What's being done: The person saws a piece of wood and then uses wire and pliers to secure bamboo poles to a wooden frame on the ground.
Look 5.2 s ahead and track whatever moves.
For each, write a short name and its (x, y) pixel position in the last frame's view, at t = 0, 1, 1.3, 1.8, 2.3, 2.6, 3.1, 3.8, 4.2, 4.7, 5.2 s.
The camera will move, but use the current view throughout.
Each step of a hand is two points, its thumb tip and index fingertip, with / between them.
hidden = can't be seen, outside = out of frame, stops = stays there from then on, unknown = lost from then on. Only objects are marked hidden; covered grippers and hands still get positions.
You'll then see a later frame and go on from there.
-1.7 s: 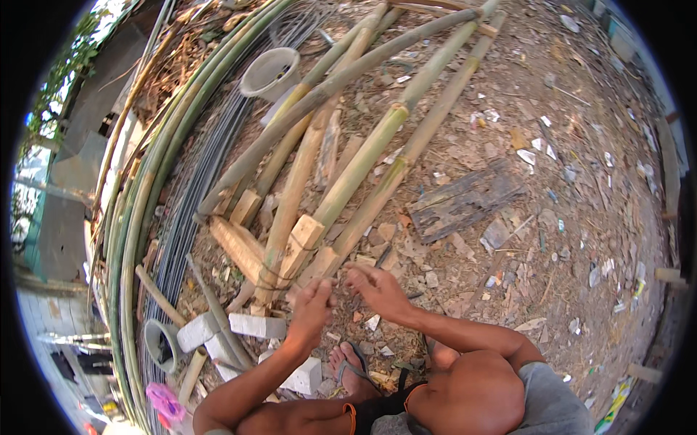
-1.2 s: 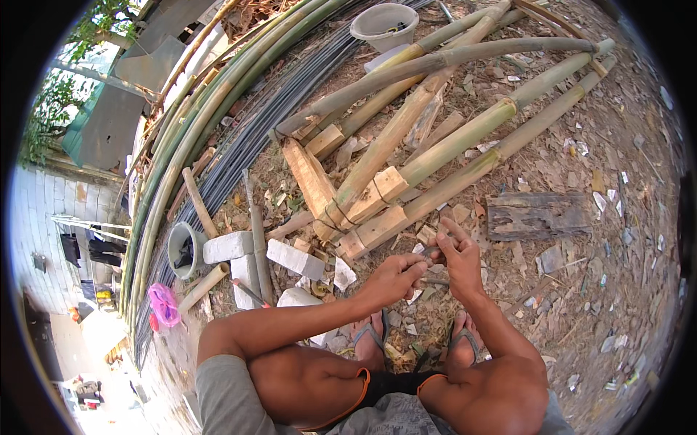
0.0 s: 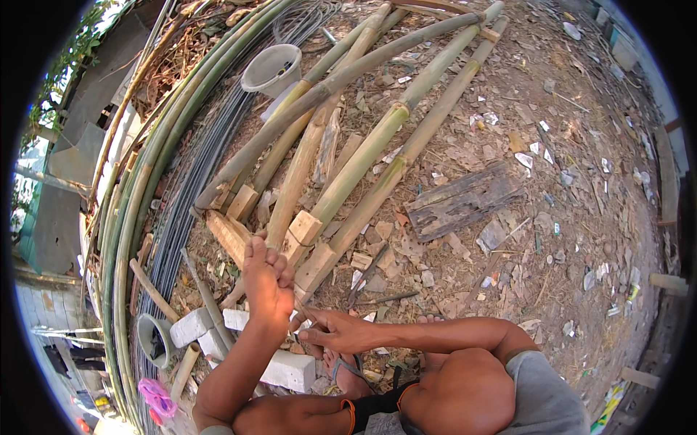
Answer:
thin piece of tie wire: (292, 315) hidden hidden (336, 301) (339, 302) (340, 297) (353, 314) (348, 326) (342, 330) (377, 308) hidden
left hand: (254, 237)/(263, 233) (146, 268)/(147, 260) (161, 254)/(163, 247) (330, 285)/(339, 291) (335, 299)/(342, 312) (321, 295)/(332, 312) (331, 323)/(323, 327) (320, 330)/(309, 334) (314, 336)/(302, 337) (335, 309)/(335, 303) (364, 309)/(359, 302)
right hand: (301, 338)/(298, 309) (326, 323)/(321, 321) (352, 288)/(352, 288) (352, 316)/(338, 306) (345, 308)/(341, 289) (353, 302)/(365, 300) (371, 310)/(376, 324) (379, 325)/(386, 322) (373, 334)/(381, 331) (421, 312)/(429, 325) (481, 329)/(472, 336)

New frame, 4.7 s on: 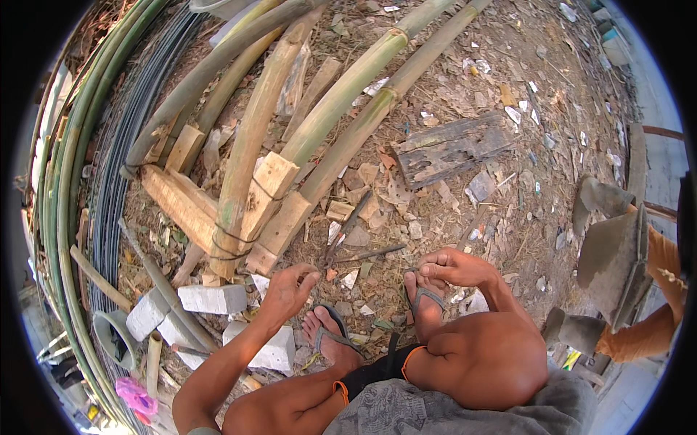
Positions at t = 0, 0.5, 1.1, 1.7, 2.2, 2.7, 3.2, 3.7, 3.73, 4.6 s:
thin piece of tie wire: (368, 271) hidden hidden hidden hidden hidden hidden hidden hidden (314, 25)
left hand: (316, 276)/(313, 267) (347, 271)/(338, 261) outside outside (116, 247)/(146, 250) (252, 19)/(246, 34) (271, 38)/(265, 49) (307, 0)/(298, 14) (308, 2)/(298, 15) (297, 19)/(295, 12)
right hand: (422, 275)/(429, 288) (483, 290)/(470, 296) outside (646, 316)/(633, 322) (536, 65)/(530, 78) (357, 59)/(356, 67) (331, 50)/(335, 60) (330, 42)/(329, 51) (331, 39)/(329, 48) (333, 37)/(330, 41)

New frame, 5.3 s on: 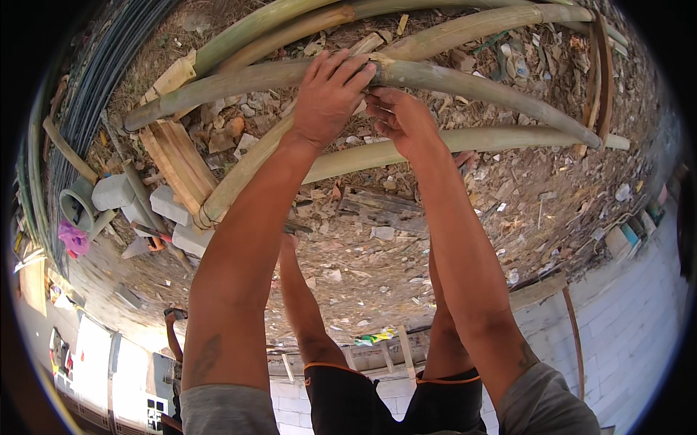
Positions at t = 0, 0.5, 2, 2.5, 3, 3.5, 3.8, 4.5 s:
long-handled metal pincer pliers: (300, 227) (300, 227) (300, 227) (295, 213) (292, 235) (438, 226) (507, 233) (424, 184)
thin piece of tie wire: (370, 80) (378, 71) hidden hidden hidden (376, 68) stops
right hand: (384, 92)/(373, 91) (383, 77)/(385, 83) (313, 219)/(314, 215) (292, 221)/(294, 219) (308, 246)/(313, 236) (450, 253)/(446, 236) (514, 252)/(535, 223) (417, 192)/(411, 200)

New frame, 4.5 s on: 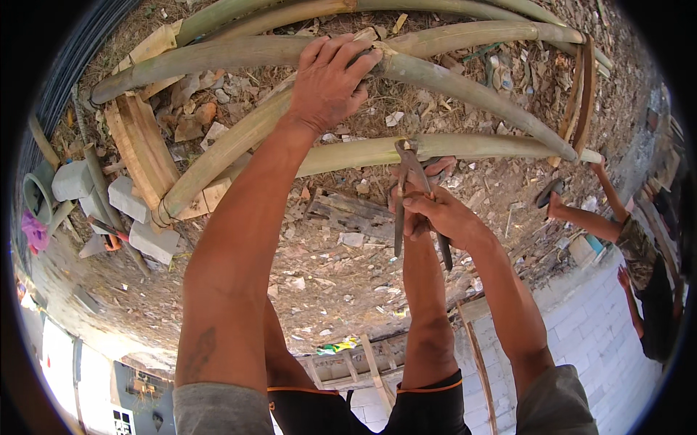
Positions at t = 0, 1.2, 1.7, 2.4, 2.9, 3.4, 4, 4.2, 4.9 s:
long-handled metal pincer pliers: (414, 185) (406, 116) (396, 129) (375, 105) (388, 109) (387, 101) (382, 112) stops
thin piece of tie wire: (380, 61) (383, 58) (381, 63) (375, 67) (386, 75) (383, 71) (375, 67) (380, 66) hidden
right hand: (407, 193)/(397, 202) (392, 127)/(386, 139) (385, 124)/(376, 145) (374, 102)/(385, 87) (386, 94)/(388, 94) (383, 89)/(387, 93) (363, 139)/(353, 117) (404, 139)/(395, 123) (368, 97)/(344, 106)

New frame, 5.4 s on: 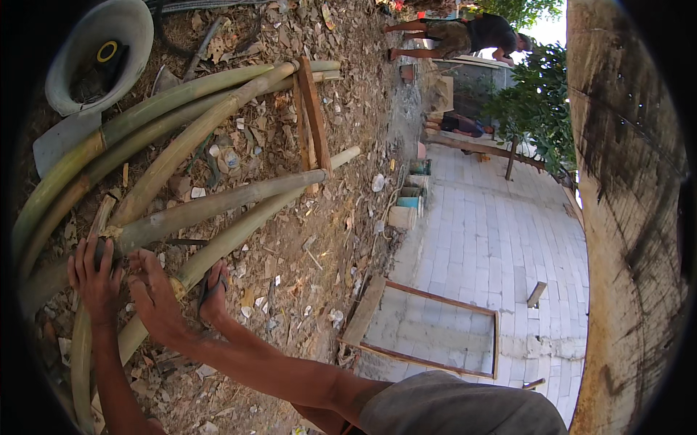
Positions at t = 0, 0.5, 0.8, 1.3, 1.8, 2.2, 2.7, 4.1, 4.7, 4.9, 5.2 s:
long-handled metal pincer pliers: (174, 244) (174, 244) (174, 244) (174, 244) (174, 244) (174, 244) (174, 244) (174, 244) (154, 245) (153, 240) (147, 251)
right hand: (131, 271)/(136, 246) (183, 125)/(167, 155) (192, 136)/(187, 158) (125, 262)/(134, 255) (128, 256)/(132, 255) (121, 254)/(125, 244) (128, 255)/(123, 247) (156, 244)/(147, 243) (174, 251)/(177, 233) (160, 248)/(176, 238) (159, 272)/(175, 266)

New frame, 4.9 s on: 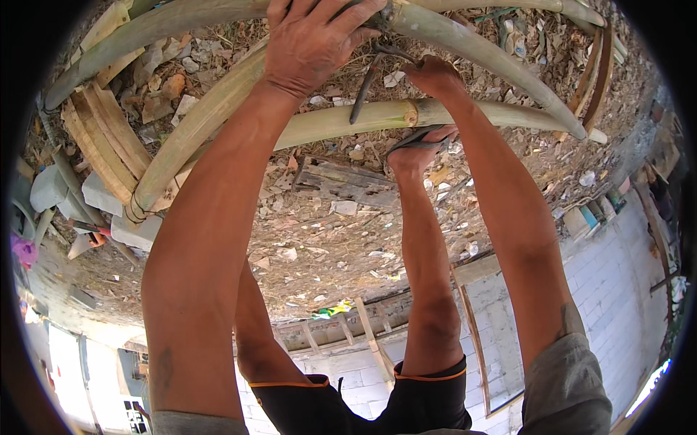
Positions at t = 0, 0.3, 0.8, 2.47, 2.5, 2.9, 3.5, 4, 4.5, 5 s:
long-handled metal pincer pliers: (384, 59) (379, 61) (540, 161) (420, 115) (417, 116) (423, 104) (401, 99) (396, 101) (401, 125) (381, 121)
left hand: (369, 32)/(386, 0) (365, 33)/(382, 4) (352, 40)/(369, 9) (374, 26)/outside (374, 26)/outside (376, 21)/outside (375, 19)/outside (378, 20)/outside (377, 18)/outside (373, 18)/outside
right hand: (402, 68)/(423, 72) (398, 86)/(414, 94) (541, 159)/(518, 123) (472, 144)/(475, 86) (471, 141)/(475, 84) (468, 123)/(477, 70) (447, 123)/(449, 70) (431, 117)/(440, 83) (419, 116)/(432, 114) (374, 138)/(405, 109)

